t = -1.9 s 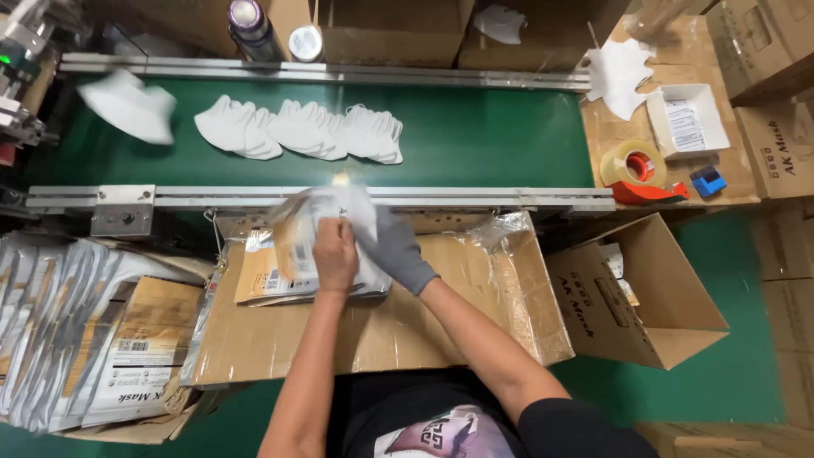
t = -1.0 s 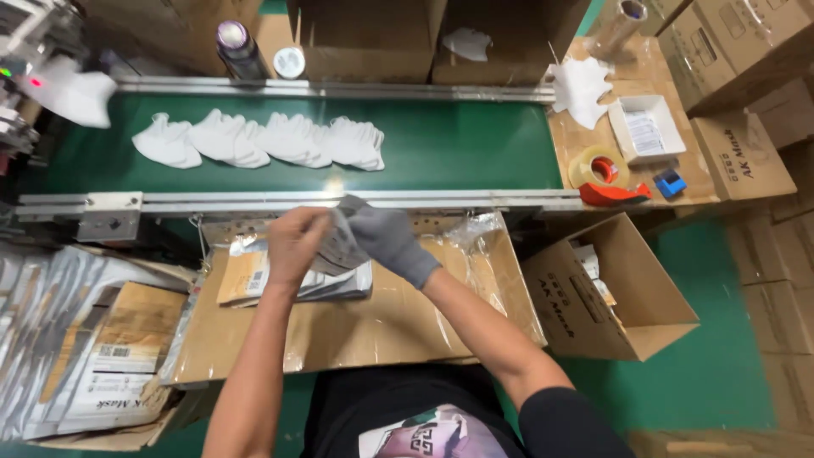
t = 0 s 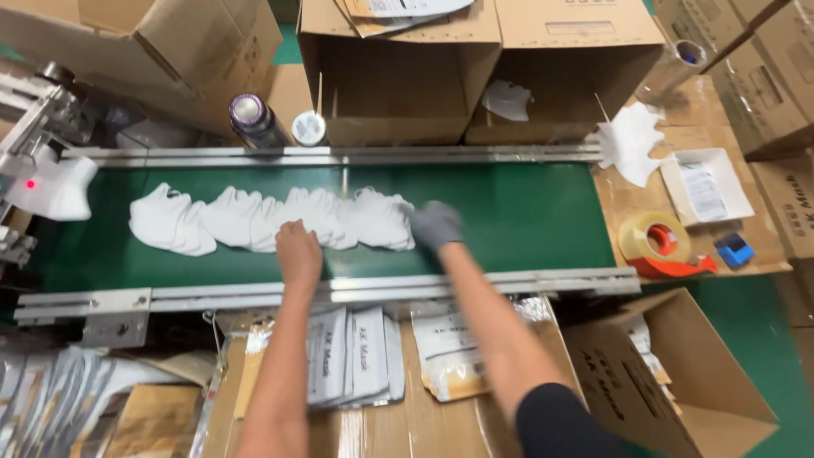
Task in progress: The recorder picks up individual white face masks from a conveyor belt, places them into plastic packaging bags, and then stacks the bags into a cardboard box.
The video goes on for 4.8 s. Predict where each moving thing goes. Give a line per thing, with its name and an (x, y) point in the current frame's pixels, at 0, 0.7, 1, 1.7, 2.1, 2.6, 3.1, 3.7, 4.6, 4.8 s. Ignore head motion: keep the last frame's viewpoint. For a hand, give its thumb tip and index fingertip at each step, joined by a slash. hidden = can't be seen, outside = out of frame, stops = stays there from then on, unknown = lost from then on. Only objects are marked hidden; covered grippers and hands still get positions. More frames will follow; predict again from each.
white and orange AK Mask bag: hidden hidden hidden hidden hidden (289, 360) (291, 374) (282, 373) (323, 350) (341, 337)
stack of white face masks: (382, 220) (380, 197) (401, 198) (326, 237) (333, 243) (387, 182) (370, 305) (374, 317) (378, 431) hidden
left hand: (313, 233)/(301, 220) (358, 219)/(355, 215) (275, 217)/(228, 203) (327, 251)/(308, 234) (343, 265)/(304, 206) (312, 306)/(304, 310) (328, 344)/(319, 345) (326, 355)/(324, 357) (343, 368)/(324, 356) (341, 374)/(366, 343)
right hand: (397, 206)/(424, 224) (388, 207)/(397, 187) (416, 199)/(417, 181) (349, 250)/(342, 208) (351, 255)/(346, 212) (360, 257)/(362, 221) (379, 300)/(376, 277) (387, 311)/(384, 298) (380, 362)/(371, 334) (371, 358)/(362, 334)

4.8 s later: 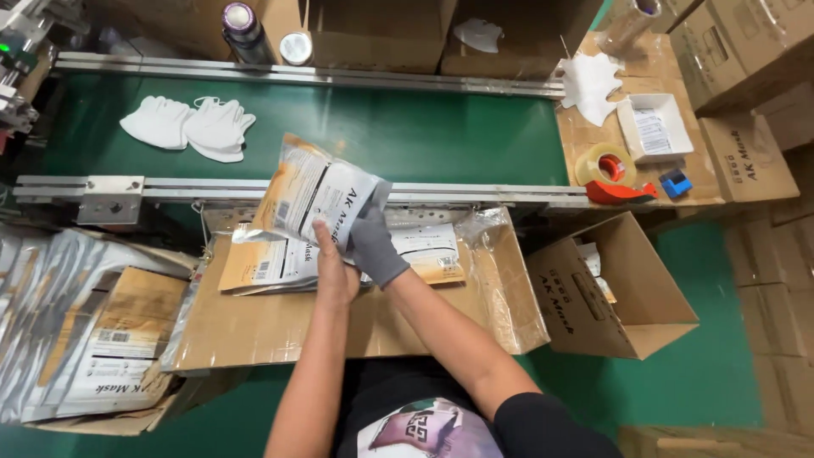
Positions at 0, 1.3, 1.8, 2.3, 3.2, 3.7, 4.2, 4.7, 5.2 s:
white and orange AK Mask bag: (318, 197) (376, 270) (422, 277) (424, 291) stops
stack of white face masks: (219, 130) (219, 130) (219, 130) (219, 130) (381, 129) (430, 131) (419, 117) (378, 118) (401, 125)
left hand: (316, 228)/(339, 213) (340, 235)/(340, 246) (416, 283)/(406, 250) (373, 175)/(361, 162) (299, 129)/(294, 128) (379, 146)/(368, 137) (318, 116)/(294, 93) (351, 139)/(349, 132) (326, 141)/(320, 139)
right hand: (342, 219)/(336, 201) (422, 247)/(416, 240) (437, 226)/(446, 226) (408, 168)/(405, 172) (392, 129)/(395, 121) (435, 138)/(439, 130) (424, 123)/(427, 111) (384, 121)/(386, 111) (407, 139)/(417, 120)

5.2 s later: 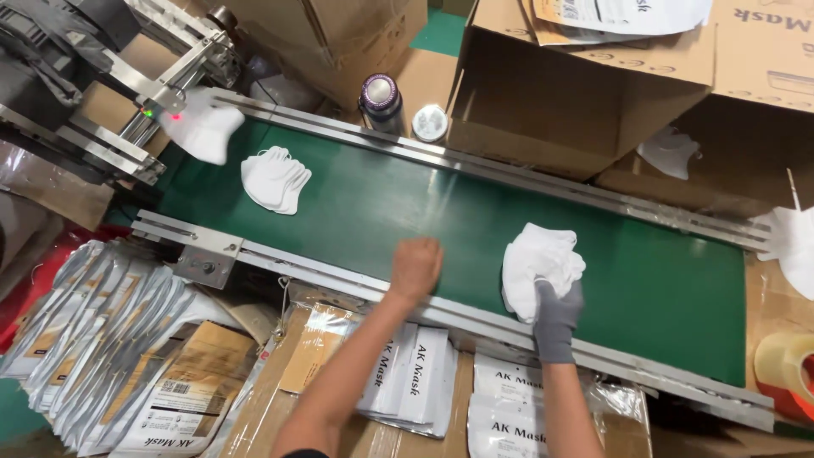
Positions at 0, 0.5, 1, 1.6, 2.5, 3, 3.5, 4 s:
white and orange AK Mask bag: (341, 360) (341, 360) (341, 360) (341, 360) (340, 377) (445, 340) (410, 341) (422, 378)
stack of white face masks: (539, 268) (520, 243) (441, 268) (458, 271) (405, 361) (458, 382) (423, 393) hidden
left hand: (440, 254)/(434, 247) (405, 219)/(398, 217) (448, 291)/(441, 259) (421, 314)/(415, 282) (395, 392)/(389, 376) (457, 439)/(448, 424) (392, 410)/(406, 378) (410, 438)/(411, 425)
right hand: (541, 280)/(559, 257) (521, 255)/(527, 234) (457, 288)/(456, 242) (464, 290)/(474, 250) (419, 377)/(408, 363) (461, 393)/(474, 384) (458, 435)/(447, 408) (449, 402)/(446, 379)

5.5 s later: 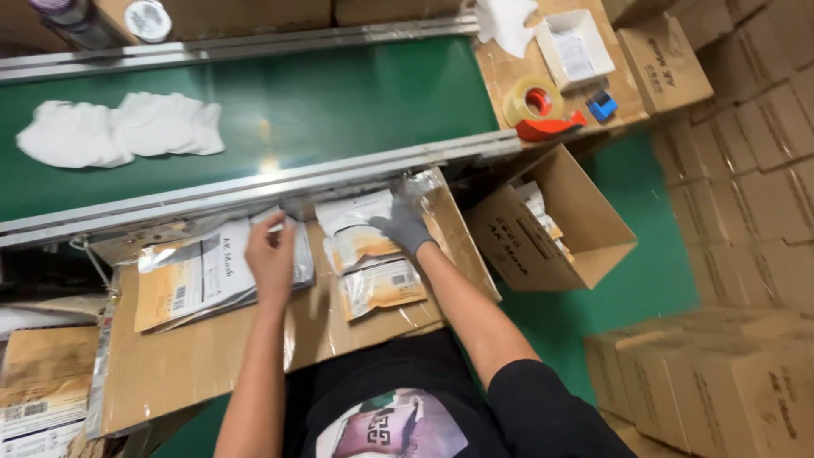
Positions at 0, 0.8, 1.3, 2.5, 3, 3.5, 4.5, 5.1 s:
white and orange AK Mask bag: (362, 230) (340, 221) stops
stack of white face masks: (172, 125) (172, 125) (252, 101) (227, 108) (313, 110) (313, 130) (345, 139) (338, 132)
left hand: (289, 227)/(282, 216) (252, 121)/(227, 92) (135, 117)/(97, 110) (201, 139)/(202, 134) (277, 149)/(260, 140) (307, 160)/(307, 150) (276, 207)/(231, 164) (260, 148)/(229, 142)
right hand: (371, 218)/(387, 204) (310, 114)/(310, 121) (261, 95)/(259, 83) (233, 89)/(232, 76) (311, 118)/(320, 100) (320, 128)/(323, 117) (349, 138)/(354, 123) (345, 137)/(352, 121)

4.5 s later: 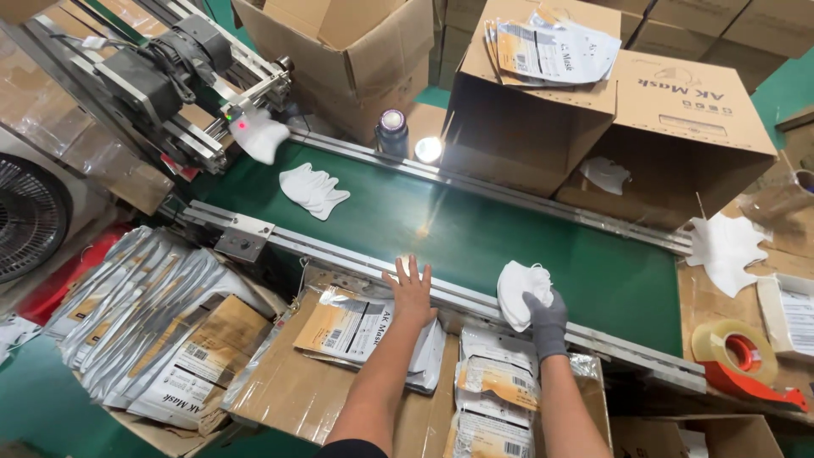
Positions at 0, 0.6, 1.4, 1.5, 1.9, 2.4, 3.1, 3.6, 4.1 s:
stack of white face masks: (523, 293) (522, 282) (411, 202) (413, 215) (424, 236) (419, 239) (429, 246) (429, 261) (434, 253)
left hand: (436, 312)/(426, 263) (455, 265)/(435, 247) (408, 218)/(403, 206) (407, 229)/(403, 211) (414, 249)/(411, 224) (403, 249)/(394, 234) (418, 262)/(416, 251) (416, 280)/(420, 246) (435, 273)/(429, 235)
right hand: (526, 293)/(535, 283) (524, 292)/(536, 282) (427, 222)/(422, 214) (454, 227)/(470, 198) (435, 251)/(451, 220) (456, 240)/(453, 238) (432, 255)/(434, 244) (444, 282)/(454, 238) (440, 269)/(443, 225)

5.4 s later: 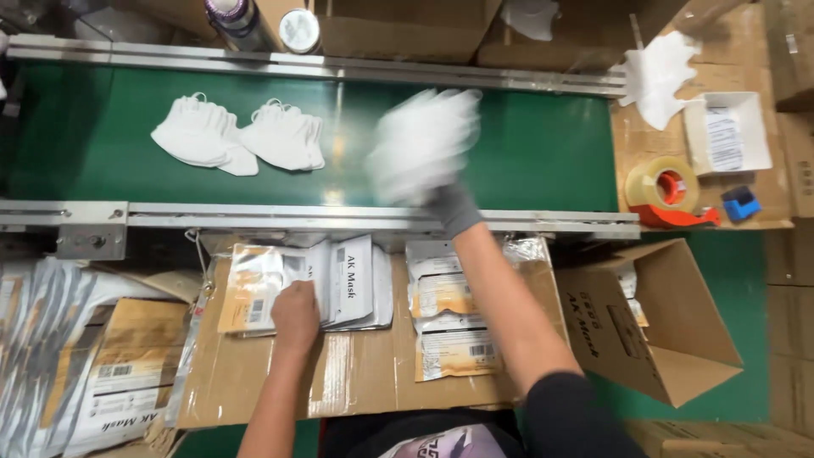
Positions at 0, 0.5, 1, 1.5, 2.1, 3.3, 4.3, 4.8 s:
white and orange AK Mask bag: (277, 289) (278, 281) (296, 307) (373, 282) (382, 326) (459, 334) (453, 313) (453, 313)
stack of white face masks: (422, 145) (360, 239) (355, 268) (389, 321) hidden hidden hidden hidden
stack of white face masks: (284, 136) (284, 136) (284, 136) (284, 136) (284, 136) (284, 136) (424, 102) (390, 105)
left hand: (310, 293)/(310, 292) (319, 268)/(317, 264) (343, 280)/(341, 277) (346, 329)/(329, 328) (363, 331)/(333, 331) (414, 301)/(398, 286) (400, 166)/(376, 127) (405, 165)/(407, 152)
right hand: (391, 193)/(394, 163) (376, 238)/(366, 232) (350, 276)/(371, 245) (411, 296)/(403, 274) (399, 323)/(399, 302) (490, 295)/(498, 292) (426, 128)/(427, 122) (395, 134)/(399, 129)

